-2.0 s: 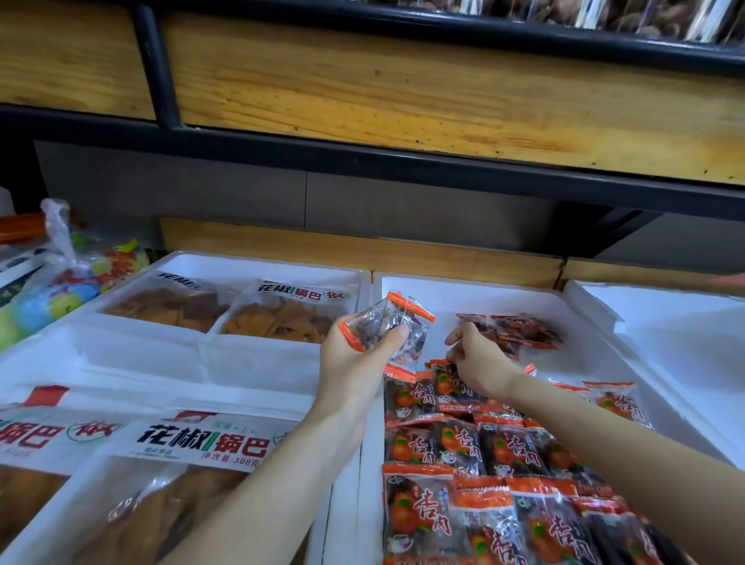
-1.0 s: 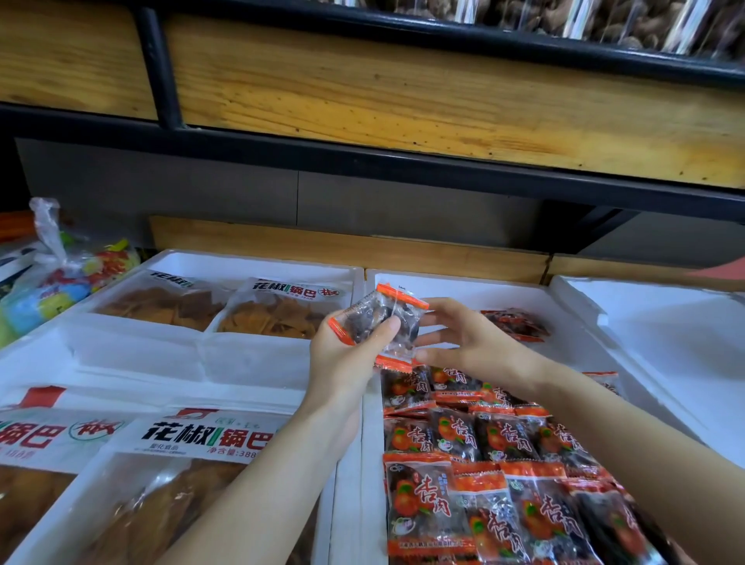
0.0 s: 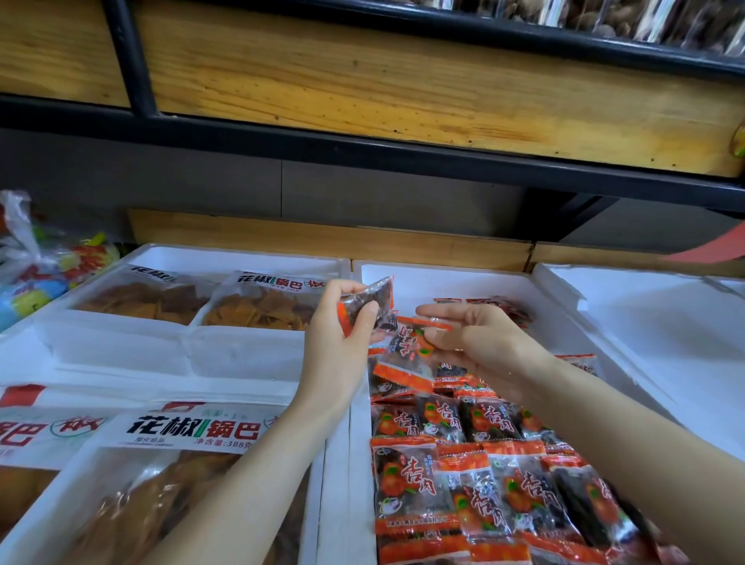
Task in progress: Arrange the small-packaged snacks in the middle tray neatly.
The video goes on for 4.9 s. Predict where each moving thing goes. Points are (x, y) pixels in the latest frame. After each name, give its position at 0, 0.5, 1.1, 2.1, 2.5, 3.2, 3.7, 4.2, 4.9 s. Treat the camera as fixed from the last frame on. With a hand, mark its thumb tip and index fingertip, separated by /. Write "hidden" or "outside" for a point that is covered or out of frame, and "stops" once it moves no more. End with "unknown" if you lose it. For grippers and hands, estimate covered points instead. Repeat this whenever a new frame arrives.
orange-edged apricot snack packet: (410, 353) (401, 313) (417, 346) hidden hidden hidden hidden hidden hidden
orange-edged apricot snack packet: (367, 306) (363, 319) (364, 299) (437, 352) (489, 388) (534, 403) (482, 416) stops
orange-edged apricot snack packet: hidden hidden (387, 322) (387, 322) (387, 322) (387, 322) (387, 322) (387, 322) (416, 326)
left hand: (373, 302)/(374, 292) (389, 310)/(384, 294) (373, 298)/(379, 281) (452, 355)/(474, 337) (542, 429)/(540, 394) (516, 476)/(507, 426) unknown
right hand: (427, 335)/(414, 313) (415, 320)/(421, 300) (402, 358)/(439, 368) (483, 314)/(451, 361) (523, 376)/(502, 398) (559, 380)/(577, 423) (521, 496)/(484, 434) (552, 373)/(525, 351) (471, 328)/(468, 303)

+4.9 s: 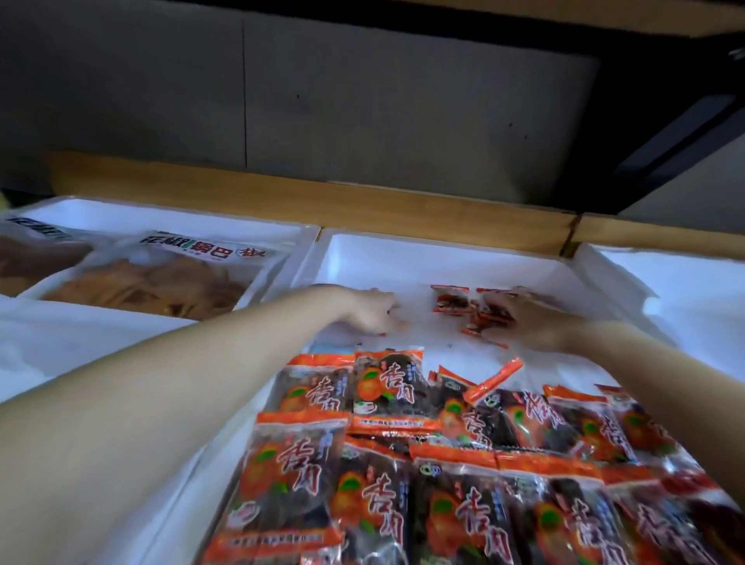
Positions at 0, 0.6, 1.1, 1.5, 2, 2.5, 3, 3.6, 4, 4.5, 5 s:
orange-edged apricot snack packet: (395, 320) (427, 325) (409, 277) (387, 252) (365, 258) (369, 246) (358, 222) (324, 229) (253, 242) (149, 219) (115, 316)
orange-edged apricot snack packet: hidden hidden (493, 289) (416, 280) (379, 287) (390, 272) (375, 255) (347, 265) (286, 280) (221, 292) (211, 385)
orange-edged apricot snack packet: hidden hidden (473, 353) (473, 353) (470, 338) (398, 257) (377, 244) (345, 252) (281, 267) (181, 279) (171, 412)
orange-edged apricot snack packet: hidden hidden (445, 301) (445, 301) (445, 301) (445, 301) (445, 301) (447, 314) (486, 240) (382, 506) (368, 520)
left hand: (399, 323)/(392, 312) (432, 344)/(421, 313) (412, 287)/(419, 292) (409, 240)/(418, 255) (386, 257)/(382, 261) (401, 229)/(398, 246) (403, 242)/(385, 220) (371, 248)/(358, 225) (320, 257)/(304, 239) (270, 252)/(245, 218) (284, 363)/(267, 303)
right hand: (474, 328)/(476, 293) (460, 340)/(461, 308) (496, 263)/(496, 274) (422, 271)/(405, 251) (463, 357)/(475, 343) (405, 255)/(413, 257) (462, 285)/(444, 285) (433, 326)/(458, 302) (497, 207)/(492, 221) (374, 430)/(401, 464) (348, 362)/(344, 357)

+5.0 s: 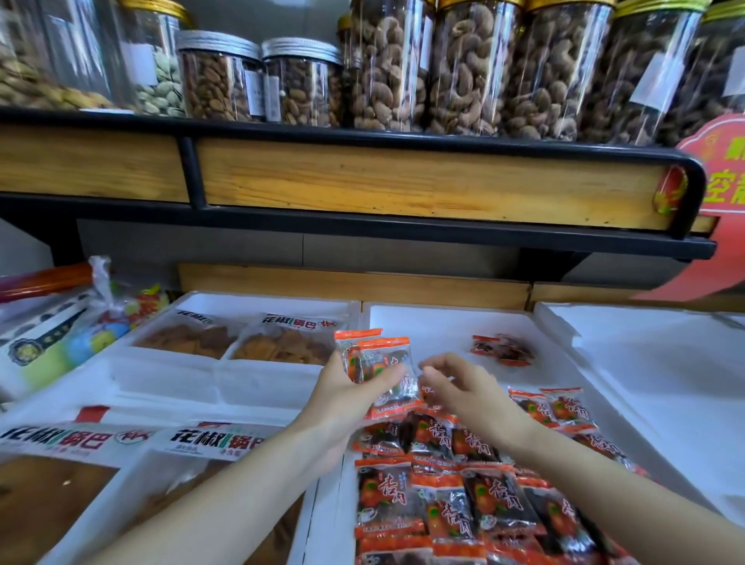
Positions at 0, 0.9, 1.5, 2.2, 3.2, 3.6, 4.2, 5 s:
orange-edged apricot snack packet: (359, 355) (363, 354) (414, 369) (448, 383) (508, 444) stops
orange-edged apricot snack packet: (380, 377) (383, 384) (438, 394) (517, 431) hidden hidden hidden hidden
orange-edged apricot snack packet: (389, 376) (471, 426) (465, 431) (460, 438) stops
orange-edged apricot snack packet: hidden hidden hidden hidden hidden hidden (528, 344) (509, 352)
orange-edged apricot snack packet: (532, 408) (532, 408) (532, 408) hidden (543, 392) (534, 400) stops
left hand: (406, 367)/(390, 350) (390, 355)/(390, 346) (448, 365)/(445, 368) (451, 365)/(449, 361) (488, 379)/(475, 395) (495, 371)/(494, 385) (506, 361)/(496, 371) (477, 348)/(481, 349)
right hand: (420, 369)/(415, 370) (475, 421)/(488, 415) (448, 397)/(457, 384) (520, 429)/(534, 436) (545, 381)/(561, 395) (533, 387)/(528, 373) (525, 370)/(514, 353) (499, 365)/(503, 352)

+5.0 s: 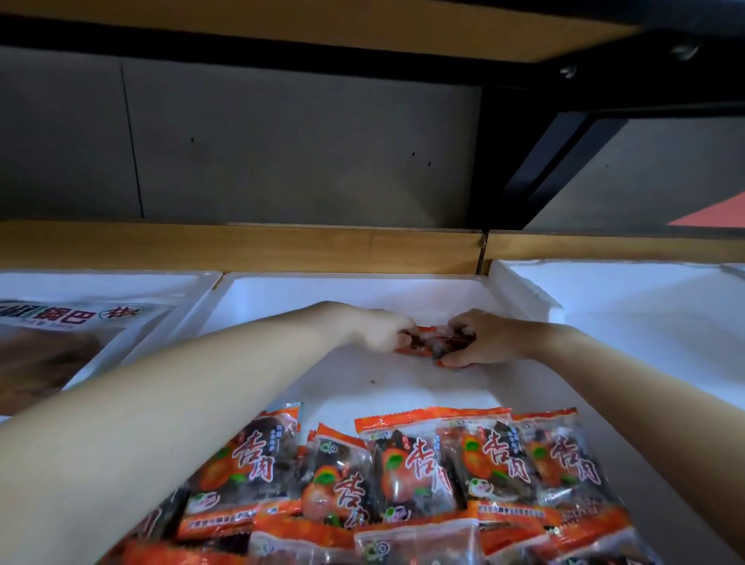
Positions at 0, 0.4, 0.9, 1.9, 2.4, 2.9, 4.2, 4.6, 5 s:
orange-edged apricot snack packet: (416, 341) (396, 387) (360, 335) (320, 293) (319, 265) (382, 310) (373, 388) (343, 501) (466, 533)
orange-edged apricot snack packet: (452, 339) (447, 338) (415, 302) (343, 320) (357, 305) (430, 362) (464, 453) (657, 488) hidden
orange-edged apricot snack packet: hidden (456, 378) (456, 378) (448, 369) (548, 304) (589, 437) hidden hidden hidden
left hand: (405, 336)/(414, 336) (417, 374)/(407, 350) (360, 305)/(360, 319) (342, 302)/(329, 283) (352, 279)/(336, 254) (428, 333)/(402, 293) (454, 403)/(442, 370) (435, 485)/(417, 418) outside/(433, 398)
right hand: (436, 362)/(445, 338) (444, 362)/(454, 314) (452, 283)/(439, 297) (431, 363)/(448, 364) (526, 309)/(531, 291) (574, 426)/(564, 390) (465, 423)/(470, 404) (700, 436)/(731, 455) unknown

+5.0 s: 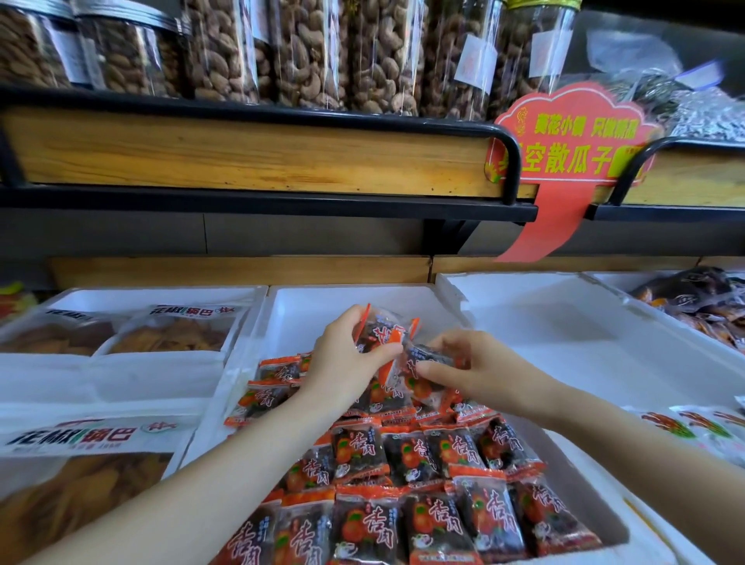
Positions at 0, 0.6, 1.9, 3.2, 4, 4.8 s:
orange-edged apricot snack packet: (383, 333) (309, 317) (333, 373) hidden hidden hidden
orange-edged apricot snack packet: (427, 380) (428, 384) hidden (461, 390) hidden hidden
left hand: (398, 340)/(380, 316) (314, 310)/(304, 295) (331, 339)/(326, 359) (411, 407)/(413, 371) (368, 389)/(373, 364) (290, 543)/(310, 468)
right hand: (411, 366)/(419, 365) (431, 374)/(434, 381) (370, 398)/(364, 357) (465, 371)/(476, 393) (445, 382)/(439, 364) outside/(328, 520)

